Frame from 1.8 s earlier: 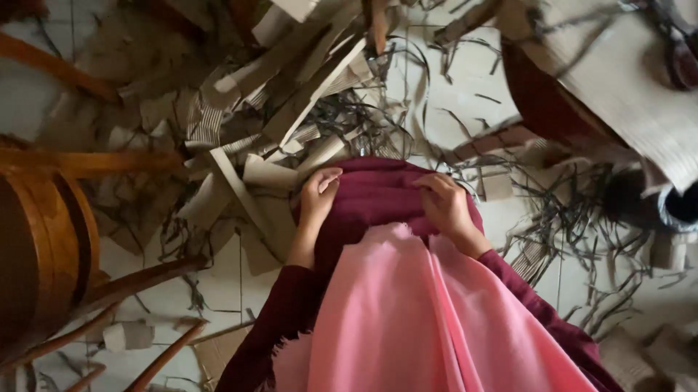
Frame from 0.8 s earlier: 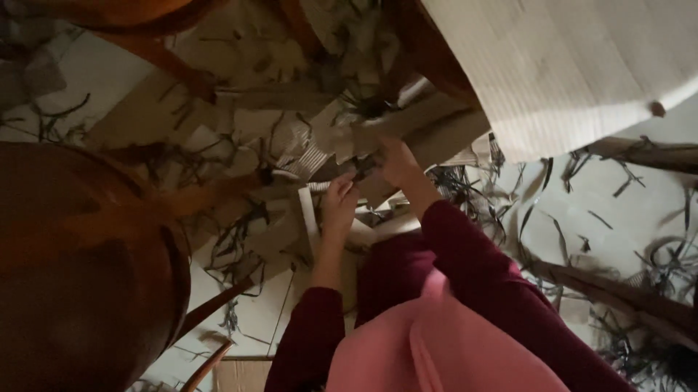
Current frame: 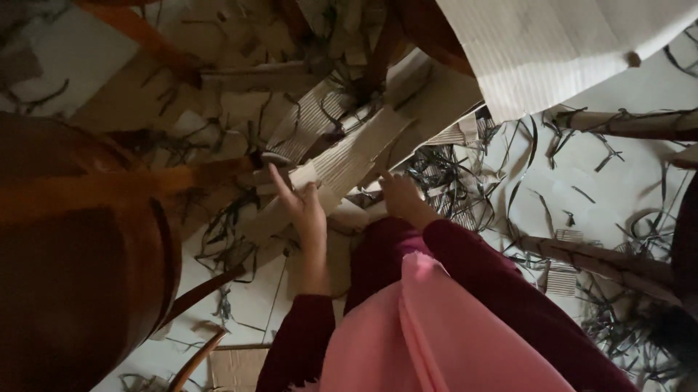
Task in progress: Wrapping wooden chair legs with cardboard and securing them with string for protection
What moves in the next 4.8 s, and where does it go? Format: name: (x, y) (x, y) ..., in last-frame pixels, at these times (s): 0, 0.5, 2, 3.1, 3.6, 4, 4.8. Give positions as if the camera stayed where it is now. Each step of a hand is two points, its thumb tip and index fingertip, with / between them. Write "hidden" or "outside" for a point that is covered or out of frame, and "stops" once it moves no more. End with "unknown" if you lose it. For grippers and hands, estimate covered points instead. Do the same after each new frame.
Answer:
wide corrugated cardboard strip: (434, 118) (428, 184) outside outside outside stops
narrow corrugated cardboard strip: (344, 163) (386, 263) outside outside hidden hidden hidden
left hand: (311, 182)/(273, 165) (359, 248)/(359, 209) outside (624, 258)/(641, 229) (469, 263)/(473, 244) (422, 233)/(428, 219) (377, 211)/(381, 197)
right hand: (386, 198)/(382, 189) (429, 228)/(444, 209) outside outside (489, 285)/(483, 277) (435, 217)/(433, 214) (383, 152)/(384, 152)

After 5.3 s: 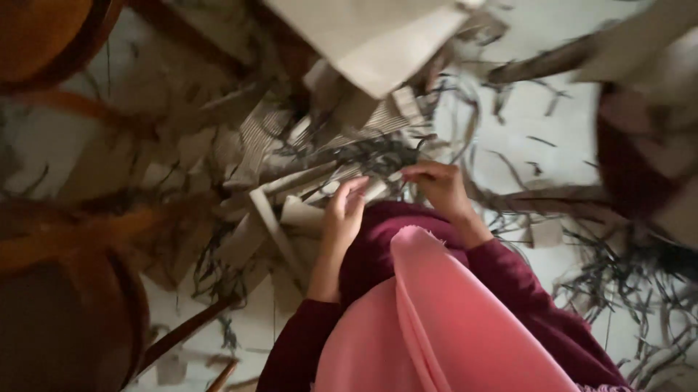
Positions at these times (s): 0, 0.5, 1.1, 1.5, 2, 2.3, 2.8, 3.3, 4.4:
wide corrugated cardboard strip: (689, 175) (689, 175) outside outside outside outside outside outside outside
length of black string: (395, 174) (665, 228) outside outside outside stops
wooden chair with curved backrest and cardboard-covered seat: (643, 136) (643, 136) (643, 136) (643, 136) (643, 136) outside outside outside outside
left hand: (366, 197)/(365, 178) outside outside outside outside outside outside outside outside
right hand: (408, 175)/(404, 171) outside outside outside outside outside outside outside outside

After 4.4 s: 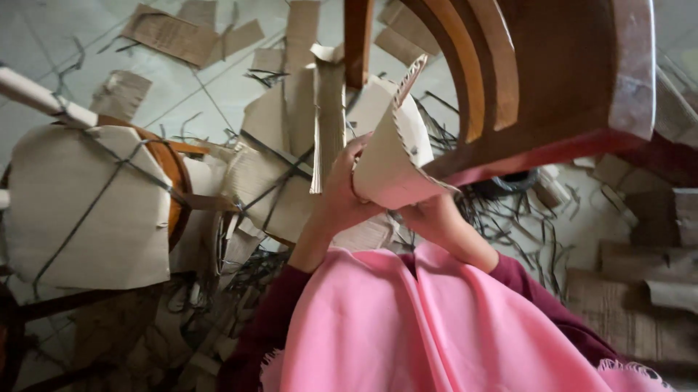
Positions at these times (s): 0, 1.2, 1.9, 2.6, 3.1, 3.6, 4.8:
wide corrugated cardboard strip: (393, 158) (510, 157) (499, 165) (562, 157) stops
length of black string: (399, 133) (399, 133) (380, 149) (476, 223) (477, 227) (465, 232) (640, 162)
left hand: (397, 199)/(368, 133) (439, 196)/(426, 145) (373, 148)/(378, 141) (466, 225)/(465, 220) (450, 208)/(445, 216) (443, 206)/(436, 214) (441, 189)/(436, 193)
right hand: (395, 201)/(400, 198) (443, 185)/(445, 172) (448, 206)/(459, 179) (479, 260)/(501, 220) (553, 239)/(542, 261) (504, 246)/(500, 233) (654, 181)/(660, 176)

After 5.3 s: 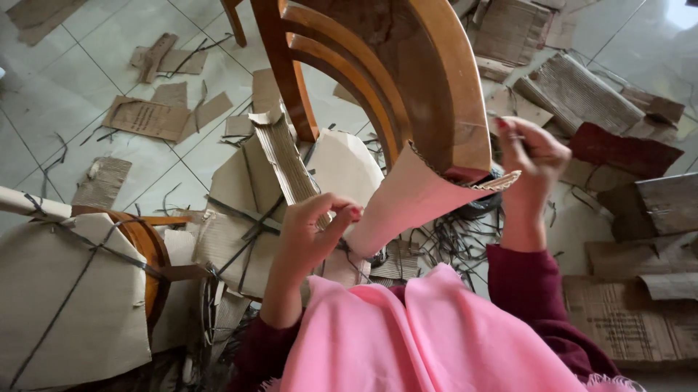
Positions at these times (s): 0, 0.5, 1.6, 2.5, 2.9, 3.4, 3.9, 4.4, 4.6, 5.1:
wide corrugated cardboard strip: (409, 201) (409, 201) (409, 201) (428, 201) (415, 200) (418, 200) (417, 188) (422, 182) (421, 183) (429, 184)
length of black string: (487, 118) (387, 157) (366, 164) (404, 216) (414, 216) (415, 214) (412, 199) (404, 188) (405, 190) (435, 218)
left hand: (358, 210)/(357, 212) (376, 168)/(356, 117) (340, 166)/(347, 175) (383, 258)/(386, 273) (420, 274)/(419, 282) (443, 288)/(433, 281) (446, 248)/(466, 228) (440, 230)/(468, 220) (443, 232)/(457, 209) (425, 213)/(431, 207)
right hand: (500, 121)/(503, 118) (460, 144)/(465, 142) (466, 166)/(467, 178) (476, 208)/(476, 215) (457, 227)/(452, 230) (452, 231)/(452, 232) (454, 236)/(456, 220) (455, 245)/(453, 239) (443, 226)/(448, 230) (457, 258)/(443, 245)

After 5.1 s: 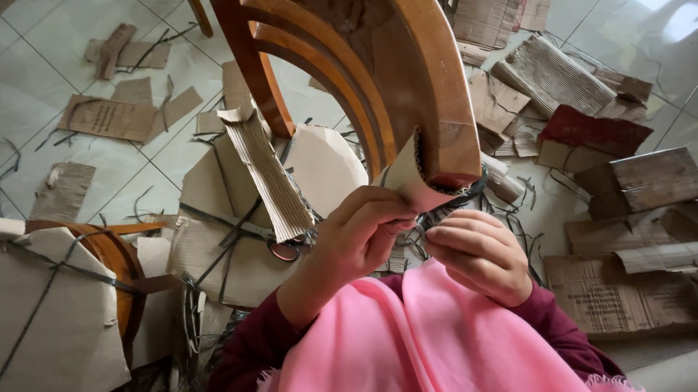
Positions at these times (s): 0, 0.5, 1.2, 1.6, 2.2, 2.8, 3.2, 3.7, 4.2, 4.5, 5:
wide corrugated cardboard strip: (412, 183) (420, 168) stops
length of black string: (420, 221) (403, 212) (394, 211) (402, 204) (401, 208) (386, 202) (405, 184) (402, 193) (412, 185) (437, 186) (451, 194)
left hand: (409, 218)/(416, 210) (394, 212)/(393, 211) (394, 238)/(396, 238) (358, 194)/(381, 206) (390, 216)/(380, 206) (361, 189)/(339, 184) (383, 150)/(360, 167) (336, 160)/(349, 156) (422, 198)/(410, 191) (415, 192)/(419, 199) (442, 193)/(438, 188)
right hand: (445, 263)/(430, 249) (428, 219)/(403, 217) (424, 224)/(407, 242) (455, 197)/(444, 224) (447, 201)/(444, 223) (455, 190)/(449, 213) (464, 184)/(460, 202) (453, 186)/(457, 194) (450, 179)/(452, 186) (471, 172)/(468, 183) (468, 232)/(454, 227)

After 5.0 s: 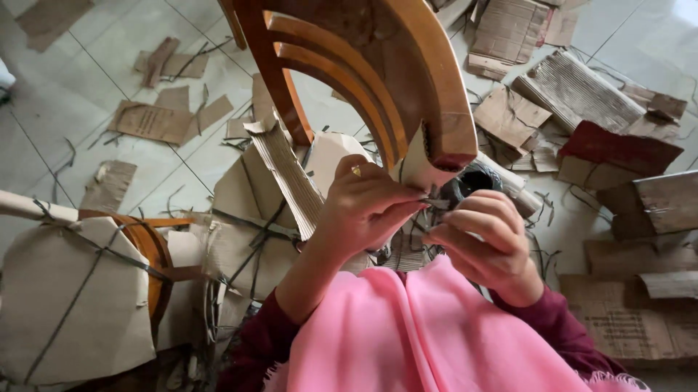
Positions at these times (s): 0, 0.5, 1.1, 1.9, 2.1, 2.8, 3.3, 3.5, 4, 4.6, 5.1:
length of black string: (431, 203) (418, 200) (416, 201) (413, 199) (409, 196) (406, 188) (408, 191) (410, 190) (407, 191) stops
left hand: (423, 201)/(420, 196) (415, 211)/(423, 201) (413, 200)/(420, 196) (394, 207)/(414, 203) (405, 196)/(406, 192) (402, 202)/(398, 194) (405, 206)/(384, 180) (402, 205)/(399, 196) (403, 203)/(396, 214) (397, 202)/(396, 199) (398, 200)/(399, 195)
right hand: (442, 236)/(433, 231) (422, 206)/(420, 202) (419, 203)/(422, 201) (425, 194)/(424, 199) (424, 199)/(416, 202) (422, 193)/(416, 198) (417, 205)/(415, 209) (420, 206)/(419, 206) (409, 210)/(415, 202) (415, 203)/(414, 192) (422, 196)/(426, 197)

